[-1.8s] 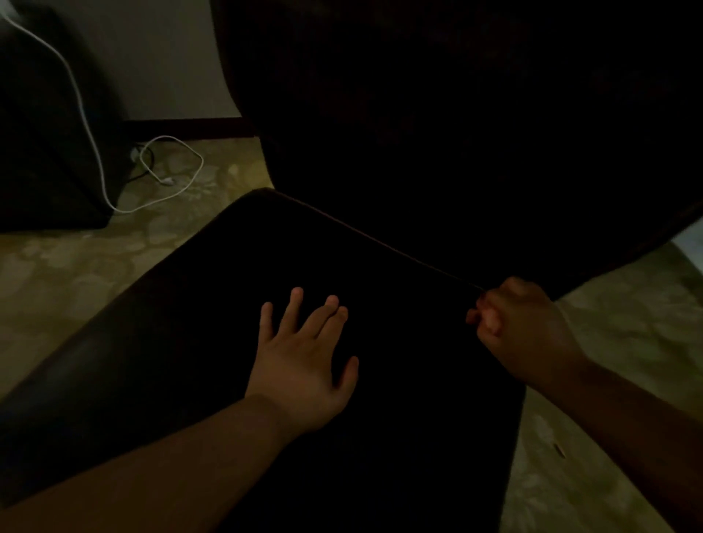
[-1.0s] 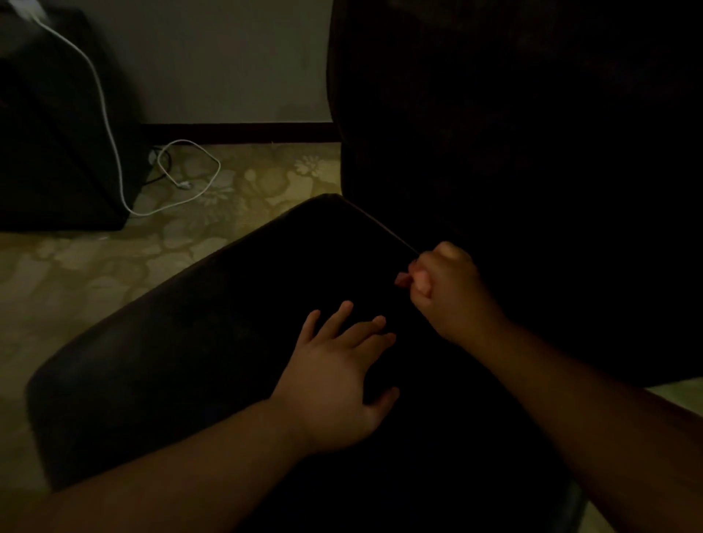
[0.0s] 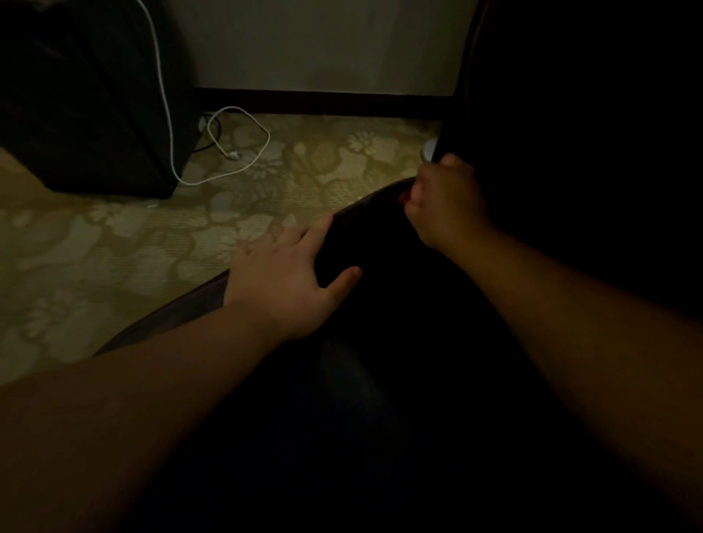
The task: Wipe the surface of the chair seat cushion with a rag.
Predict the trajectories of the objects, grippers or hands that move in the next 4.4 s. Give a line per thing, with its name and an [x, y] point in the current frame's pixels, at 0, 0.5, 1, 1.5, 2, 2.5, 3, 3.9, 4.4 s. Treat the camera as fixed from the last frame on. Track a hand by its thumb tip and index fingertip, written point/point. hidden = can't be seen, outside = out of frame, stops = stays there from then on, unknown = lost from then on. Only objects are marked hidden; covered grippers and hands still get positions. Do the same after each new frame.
red rag: [411, 198] [454, 245] outside hidden hidden hidden hidden hidden hidden
black swivel chair: [505, 280] [527, 322] hidden hidden hidden hidden hidden hidden hidden
left hand: [359, 263]/[330, 207] [352, 267]/[318, 217] outside/[442, 478] unknown
right hand: [412, 193]/[417, 191] [457, 251]/[465, 254] [611, 503]/outside unknown

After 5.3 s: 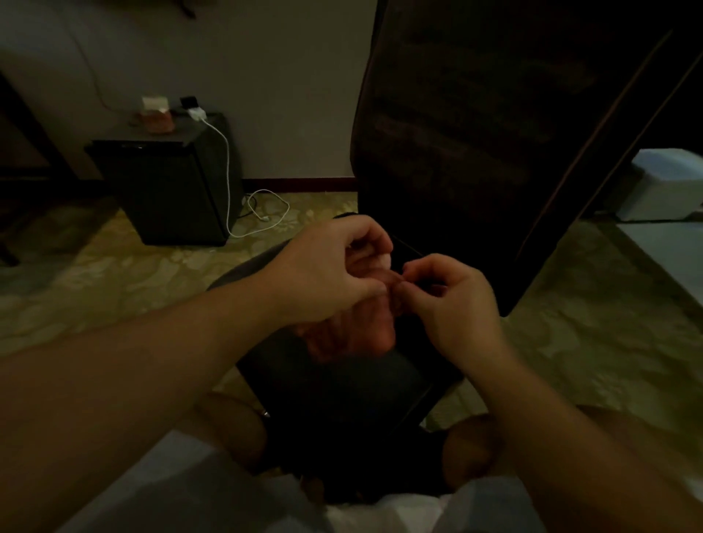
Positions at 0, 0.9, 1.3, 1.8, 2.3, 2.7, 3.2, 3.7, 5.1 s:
red rag: [357, 319] [366, 294] [380, 288] [407, 298] [438, 287] [449, 329] [481, 314] [486, 312] [493, 302]
black swivel chair: [417, 247] [417, 247] [417, 247] [417, 247] [417, 247] [417, 247] [417, 247] [417, 247] [422, 215]
left hand: [387, 287]/[393, 248] [363, 262]/[376, 231] [373, 272]/[387, 226] [391, 280]/[386, 277] [425, 276]/[449, 293] [431, 278]/[447, 316] [480, 295]/[465, 283] [494, 290]/[492, 289] [425, 297]/[433, 277]
right hand: [392, 282]/[398, 278] [396, 282]/[402, 261] [421, 264]/[432, 232] [416, 291]/[425, 288] [426, 282]/[435, 272] [433, 309]/[439, 303] [494, 291]/[497, 296] [491, 304]/[494, 286] [496, 314]/[496, 305]

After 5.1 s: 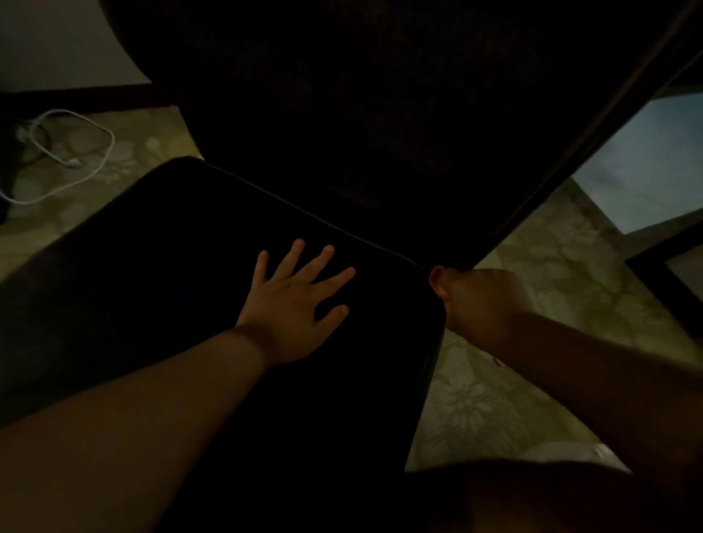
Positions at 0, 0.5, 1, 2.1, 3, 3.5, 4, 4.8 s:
red rag: [440, 281] [426, 274] [420, 268] [462, 252] [413, 242] [314, 215] [297, 209] [255, 196]
black swivel chair: [313, 225] [311, 224] [311, 220] [304, 219] [292, 216] [273, 211] [260, 206] [263, 219]
left hand: [345, 304]/[352, 262] [346, 304]/[352, 263] [345, 301]/[350, 261] [224, 253]/[217, 210] [228, 254]/[223, 211] [226, 254]/[214, 209] [221, 253]/[205, 206] [184, 226]/[173, 189]
right hand: [446, 299]/[445, 285] [426, 279]/[424, 273] [443, 283]/[435, 272] [411, 248]/[409, 259] [365, 240]/[359, 243] [333, 221]/[326, 220] [314, 219]/[294, 202] [270, 207]/[269, 205]

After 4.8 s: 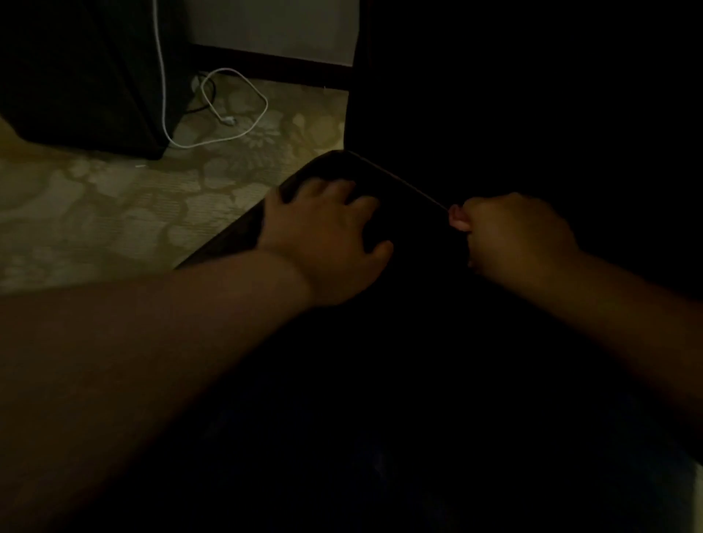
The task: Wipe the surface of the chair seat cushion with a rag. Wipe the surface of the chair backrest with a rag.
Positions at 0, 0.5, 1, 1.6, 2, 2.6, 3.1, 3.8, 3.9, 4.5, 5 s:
red rag: [459, 219] [419, 200] [373, 187] [333, 172] [323, 171] [251, 194] [273, 297] outside outside outside outside
black swivel chair: [489, 258] [474, 260] [439, 256] [433, 243] [432, 242] [424, 241] [433, 228] [435, 256] [404, 265] [213, 386] outside
left hand: [393, 237]/[381, 186] [333, 221]/[319, 167] [301, 235]/[283, 178] [300, 235]/[280, 180] [303, 232]/[280, 178] [249, 222]/[224, 200] [168, 330]/[167, 328] outside outside outside unknown
right hand: [476, 237]/[472, 234] [445, 221]/[437, 214] [385, 205]/[387, 197] [339, 173]/[345, 176] [335, 176]/[340, 173] [239, 200]/[236, 200] [276, 327]/[249, 302] outside outside outside outside

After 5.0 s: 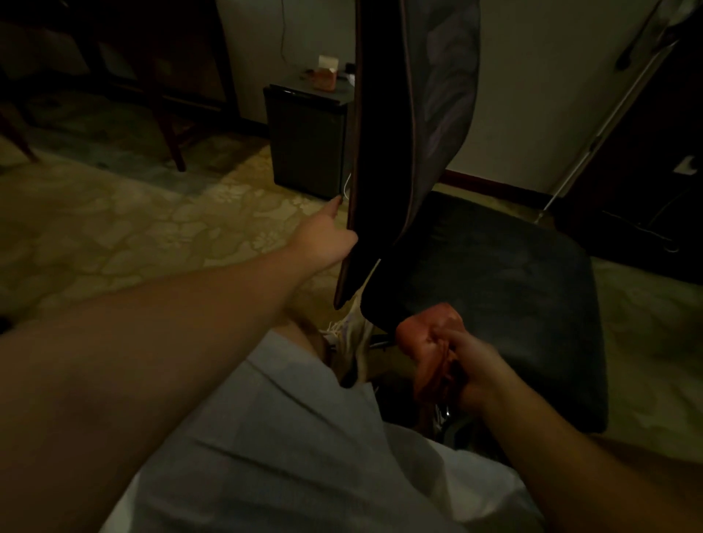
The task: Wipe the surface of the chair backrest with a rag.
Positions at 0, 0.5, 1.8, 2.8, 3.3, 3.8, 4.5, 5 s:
red rag: [428, 345] [412, 377] [407, 359] [382, 375] [368, 373] [366, 364] [373, 379] [372, 375]
black swivel chair: [417, 225] [432, 252] [443, 264] [442, 262] [449, 261] [442, 259] [457, 261] [458, 263]
left hand: [354, 237]/[346, 194] [365, 229]/[384, 224] [409, 346]/[409, 352] [361, 278]/[370, 276] [378, 280]/[381, 275] [372, 283]/[375, 274] [385, 294]/[383, 279] [384, 295]/[388, 286]
right hand: [431, 333]/[429, 332] [423, 359]/[410, 368] [404, 352]/[394, 344] [377, 362]/[384, 365] [368, 362]/[369, 357] [363, 362]/[364, 362] [375, 374]/[373, 368] unknown

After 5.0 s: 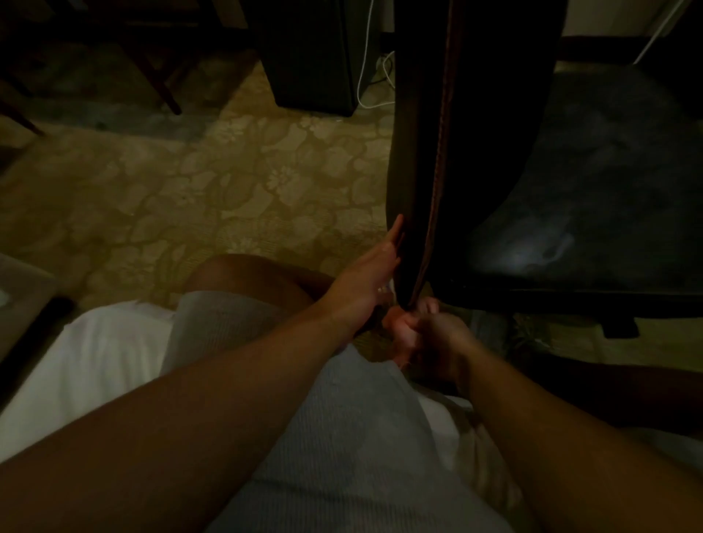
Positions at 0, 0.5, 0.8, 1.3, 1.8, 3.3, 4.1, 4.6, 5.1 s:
red rag: [405, 327] [404, 323] [401, 323] [410, 319] [420, 318] [488, 308] [520, 273] [626, 237] outside
black swivel chair: [505, 181] [498, 179] [497, 175] [499, 176] [504, 176] [539, 136] [570, 66] [599, 71] [645, 2]
left hand: [399, 245]/[406, 228] [390, 264]/[392, 222] [396, 239]/[399, 218] [400, 240]/[401, 216] [398, 238]/[403, 228] [424, 147]/[461, 217] outside/[532, 125] outside/[617, 164] unknown

